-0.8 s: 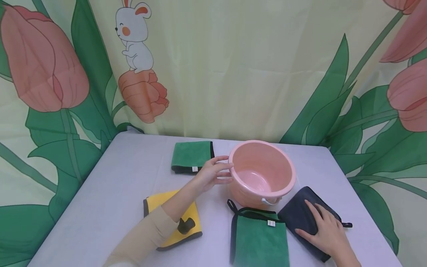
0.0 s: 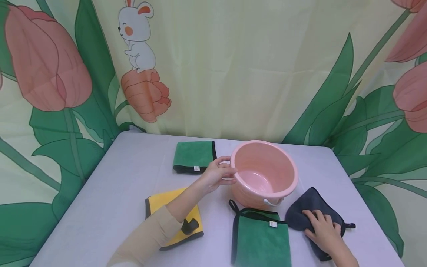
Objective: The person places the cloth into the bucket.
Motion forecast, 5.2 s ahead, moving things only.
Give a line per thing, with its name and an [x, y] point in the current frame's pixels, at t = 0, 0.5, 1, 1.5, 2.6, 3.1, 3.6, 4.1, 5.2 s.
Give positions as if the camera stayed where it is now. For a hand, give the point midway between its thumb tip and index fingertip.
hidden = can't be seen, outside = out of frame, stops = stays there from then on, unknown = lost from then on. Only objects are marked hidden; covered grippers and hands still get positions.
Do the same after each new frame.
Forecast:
dark gray cloth: [315, 220] [317, 217] [333, 185] [295, 162] [256, 166] [255, 168] [252, 172] [256, 174] [256, 174]
right hand: [307, 224] [313, 217] [330, 188] [293, 171] [249, 179] [249, 183] [251, 176] [265, 174] [268, 242]

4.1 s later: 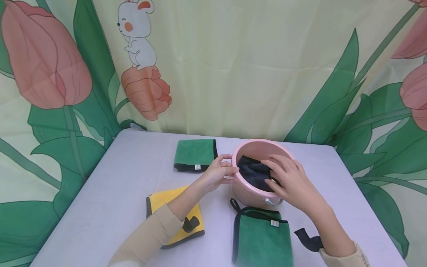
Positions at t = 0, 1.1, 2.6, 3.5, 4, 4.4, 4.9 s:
green cloth with black trim: [263, 238] [263, 238] [267, 234] [315, 218] [332, 195] [324, 177] [302, 164]
right hand: [268, 174] [269, 243] [279, 237] [327, 221] [351, 201] [339, 181] [317, 166]

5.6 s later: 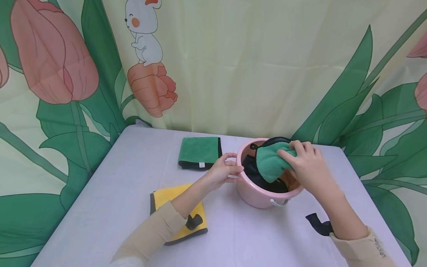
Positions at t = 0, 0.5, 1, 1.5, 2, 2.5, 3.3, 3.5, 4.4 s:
green cloth with black trim: [276, 159] [261, 166] [264, 171] [265, 171] [268, 173] stops
left hand: [243, 162] [244, 162] [244, 162] [243, 162] [244, 162] [244, 161] [243, 162] [243, 162] [204, 200]
right hand: [287, 161] [265, 167] [263, 176] [263, 179] [281, 150] [327, 158] [310, 175] stops

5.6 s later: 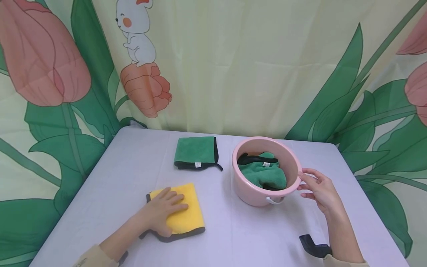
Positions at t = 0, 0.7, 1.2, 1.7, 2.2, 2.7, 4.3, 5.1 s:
yellow cloth with gray trim: [176, 212] [177, 206] [181, 195] [193, 162] [220, 142] [253, 149] [264, 165] [264, 165]
left hand: [182, 220] [188, 216] [191, 203] [202, 172] [230, 152] [262, 155] [276, 179] [261, 148]

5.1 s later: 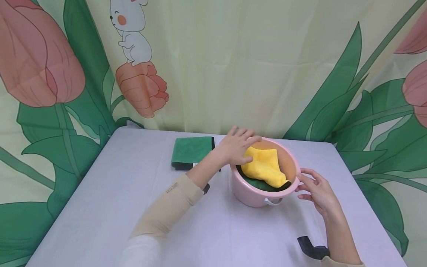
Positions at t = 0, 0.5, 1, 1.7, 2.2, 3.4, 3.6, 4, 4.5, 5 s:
green cloth with black trim: [193, 152] [193, 152] [193, 152] [195, 152] [195, 151] [195, 151] [194, 150] [194, 144] [205, 130] [236, 136]
left hand: [259, 148] [213, 132] [203, 149] [202, 158] [202, 158] [203, 154] [203, 152] [203, 143] [213, 130] [242, 138]

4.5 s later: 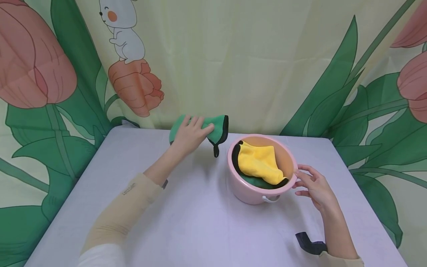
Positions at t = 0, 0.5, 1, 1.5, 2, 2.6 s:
green cloth with black trim: [199, 130] [231, 137] [255, 152] [259, 158] [259, 160] hidden
left hand: [209, 128] [239, 137] [265, 156] [273, 168] [274, 173] unknown

